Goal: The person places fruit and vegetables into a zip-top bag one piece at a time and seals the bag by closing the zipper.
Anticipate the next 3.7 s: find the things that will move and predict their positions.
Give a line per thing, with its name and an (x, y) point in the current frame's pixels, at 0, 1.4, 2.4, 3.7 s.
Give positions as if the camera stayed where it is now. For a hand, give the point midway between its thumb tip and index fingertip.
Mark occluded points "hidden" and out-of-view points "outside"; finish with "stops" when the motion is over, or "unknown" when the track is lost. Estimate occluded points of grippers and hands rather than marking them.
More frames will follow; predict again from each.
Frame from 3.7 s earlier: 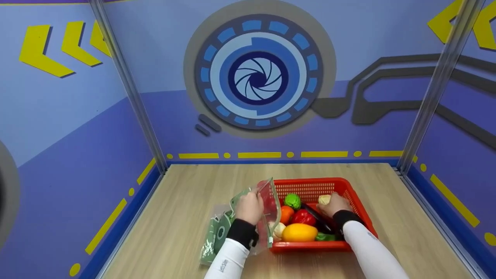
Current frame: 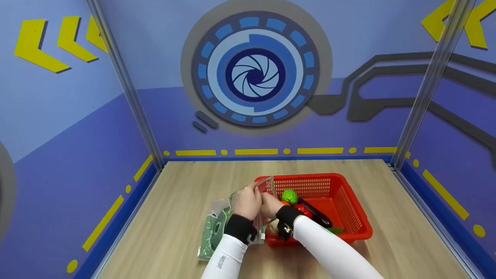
dark purple eggplant: (315, 213) (316, 214) (318, 204) (293, 197)
right hand: (256, 206) (316, 210) (323, 212) (297, 204)

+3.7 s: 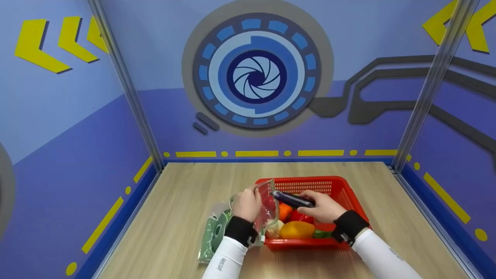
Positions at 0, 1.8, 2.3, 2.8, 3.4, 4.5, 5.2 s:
dark purple eggplant: (295, 200) (224, 208) stops
red bell pepper: (301, 216) (301, 216) (301, 216) (301, 216) (301, 216) (312, 212) (314, 198)
right hand: (298, 207) (255, 199) (259, 198) (286, 189) (300, 204) (316, 216) (314, 198)

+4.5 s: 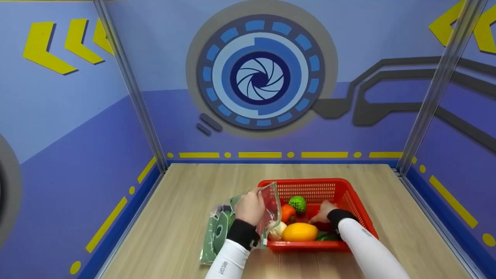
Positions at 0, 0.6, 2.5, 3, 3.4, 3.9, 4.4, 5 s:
red bell pepper: (315, 215) (317, 200) hidden (230, 220) stops
right hand: (319, 218) (317, 200) unknown

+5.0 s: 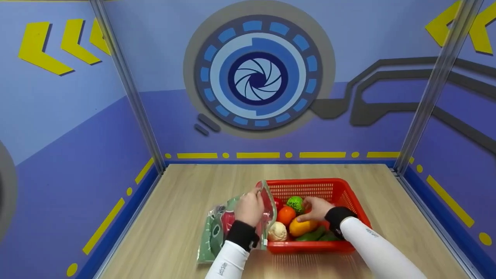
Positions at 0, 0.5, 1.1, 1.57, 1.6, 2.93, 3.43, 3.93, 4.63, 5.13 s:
green printed zip-top bag: (230, 222) (231, 222) (231, 222) (231, 222) (231, 222) (230, 222) (228, 222) (228, 222) (233, 218) (228, 209)
red bell pepper: (229, 220) (229, 220) (229, 220) (229, 220) (229, 220) (229, 220) (229, 220) (229, 220) (226, 226) (224, 231)
yellow mango: (303, 226) (302, 225) (306, 220) (308, 207) (308, 206) hidden hidden hidden hidden (225, 210)
left hand: (263, 194) (263, 193) (263, 194) (262, 193) (262, 193) (262, 192) (259, 191) (257, 189) (245, 182) (208, 166)
right hand: (302, 217) (305, 227) (310, 222) (312, 213) (312, 210) unknown

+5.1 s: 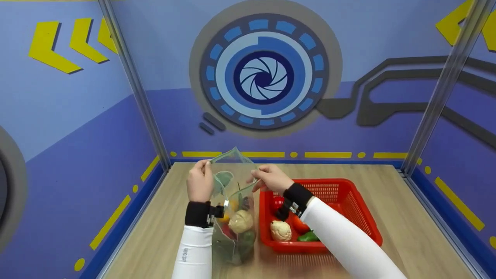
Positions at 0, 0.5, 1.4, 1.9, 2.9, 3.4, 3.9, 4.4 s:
green printed zip-top bag: (233, 208) (231, 207) (236, 219) stops
cream cauliflower-like vegetable: (241, 222) (231, 222) hidden hidden hidden hidden hidden hidden
cream cauliflower-like vegetable: (281, 231) (281, 231) (281, 231) (282, 231) (283, 222) (293, 205) (306, 179) (283, 182)
left hand: (213, 165) (217, 161) (261, 179) (262, 181) (262, 181) (262, 180) (265, 179) (265, 177)
right hand: (253, 180) (255, 185) (293, 197) (283, 222) (277, 226) (290, 205) (305, 176) (278, 181)

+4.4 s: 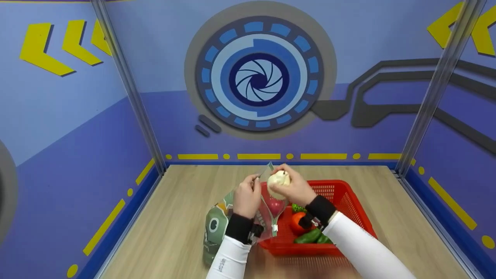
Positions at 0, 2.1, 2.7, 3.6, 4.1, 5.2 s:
right hand: (274, 183) (256, 197) (272, 173) (295, 216) (296, 226) (297, 217)

